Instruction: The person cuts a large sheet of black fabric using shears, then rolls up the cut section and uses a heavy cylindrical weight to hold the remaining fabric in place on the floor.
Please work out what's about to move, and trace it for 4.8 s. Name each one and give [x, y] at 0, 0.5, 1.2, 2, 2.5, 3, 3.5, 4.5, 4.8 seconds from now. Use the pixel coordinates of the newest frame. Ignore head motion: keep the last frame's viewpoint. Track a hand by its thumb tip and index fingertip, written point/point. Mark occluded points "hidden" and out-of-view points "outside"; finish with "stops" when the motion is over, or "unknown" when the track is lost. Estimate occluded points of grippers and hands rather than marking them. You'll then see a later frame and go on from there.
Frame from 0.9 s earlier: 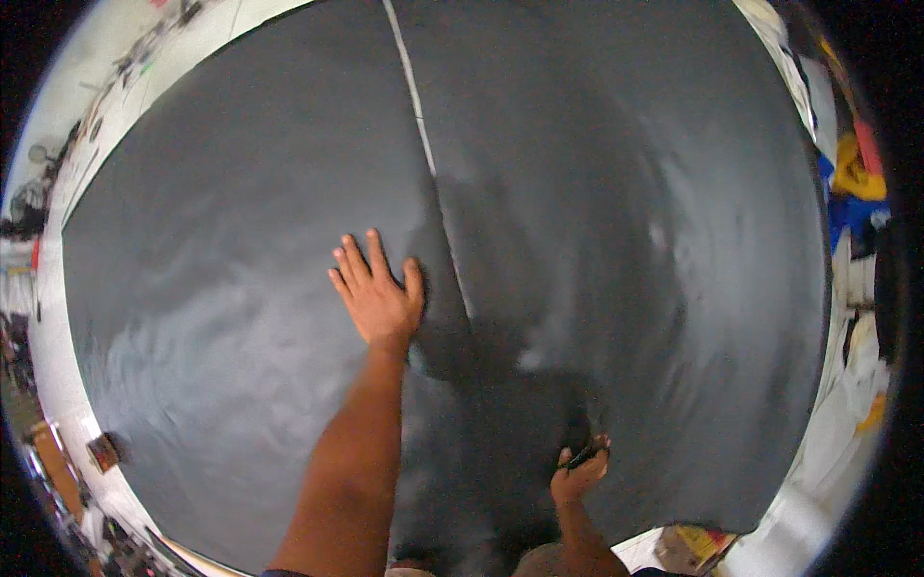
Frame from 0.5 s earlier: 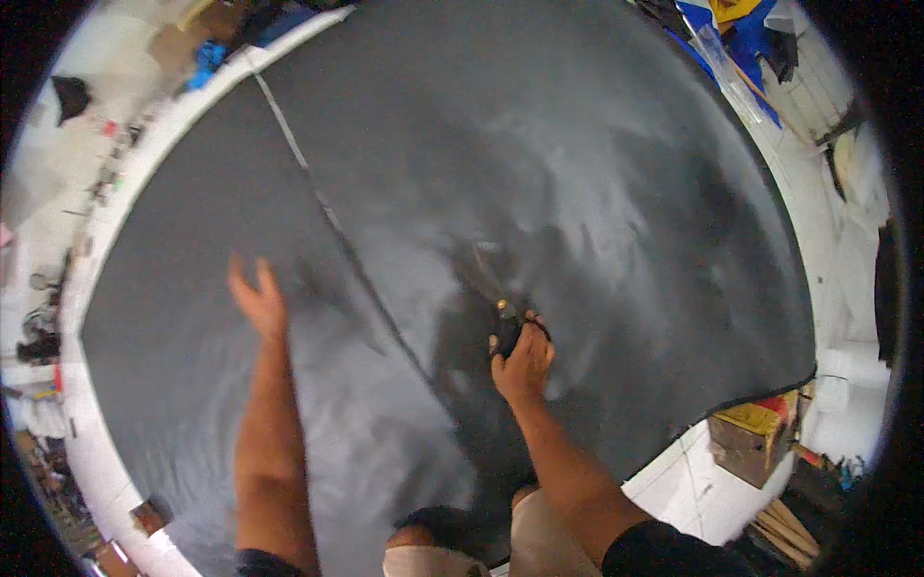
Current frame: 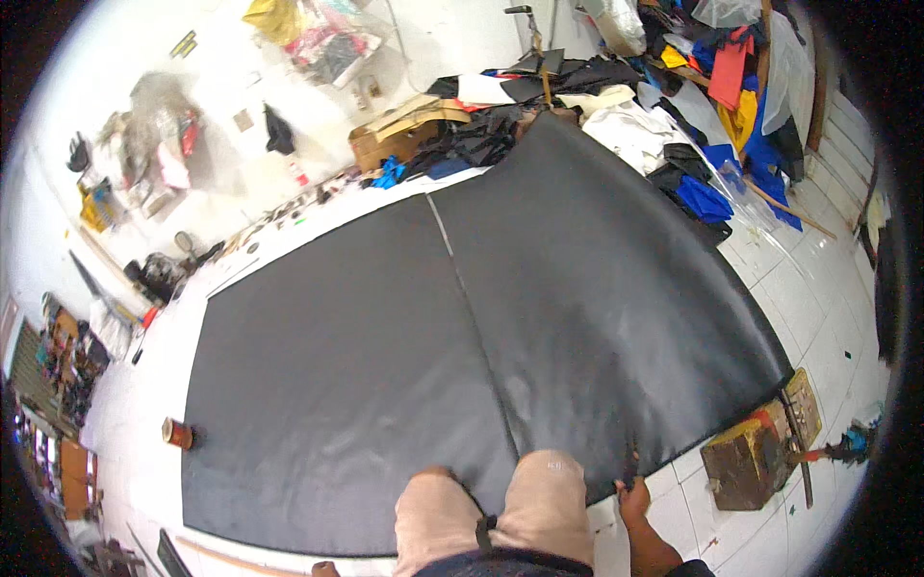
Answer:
large shears: [632, 470] [643, 557] [662, 546] stops
long black fabric sheet on a roll: [606, 296] [606, 296] [606, 315] [611, 223] [553, 195] [554, 181] [501, 165] [288, 305] [232, 335]
left hand: [332, 560]/[331, 560] [383, 509]/[379, 504] [410, 568]/[394, 553] outside/[496, 571] [582, 324]/[537, 268] [294, 454]/[304, 451] outside [104, 520]/[108, 525] [78, 431]/[80, 432]
right hand: [612, 484]/[627, 482] [623, 557]/[634, 557] [541, 497]/[546, 471] [706, 301]/[693, 327] [610, 280]/[602, 290] [578, 225]/[589, 218] [503, 287]/[532, 278] [136, 381]/[143, 383] [125, 405]/[132, 407]

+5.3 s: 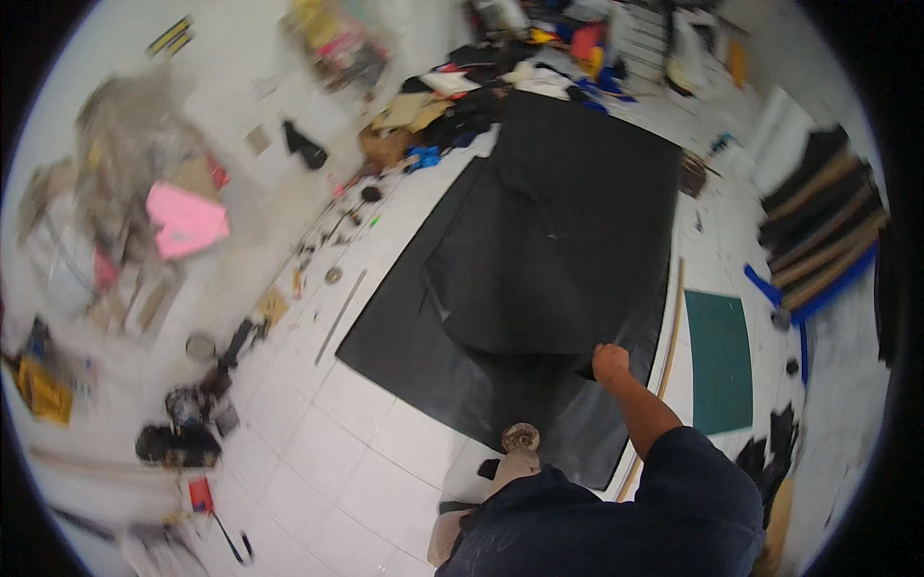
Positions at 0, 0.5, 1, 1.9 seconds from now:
long black fabric sheet on a roll: [563, 238] [549, 286] [547, 306] [526, 336]
left hand: [430, 568]/[434, 573] [260, 456]/[262, 462] [383, 468]/[381, 460] [428, 382]/[437, 366]
right hand: [598, 357]/[601, 353] [562, 468]/[562, 459] [570, 494]/[572, 483] [563, 442]/[565, 431]

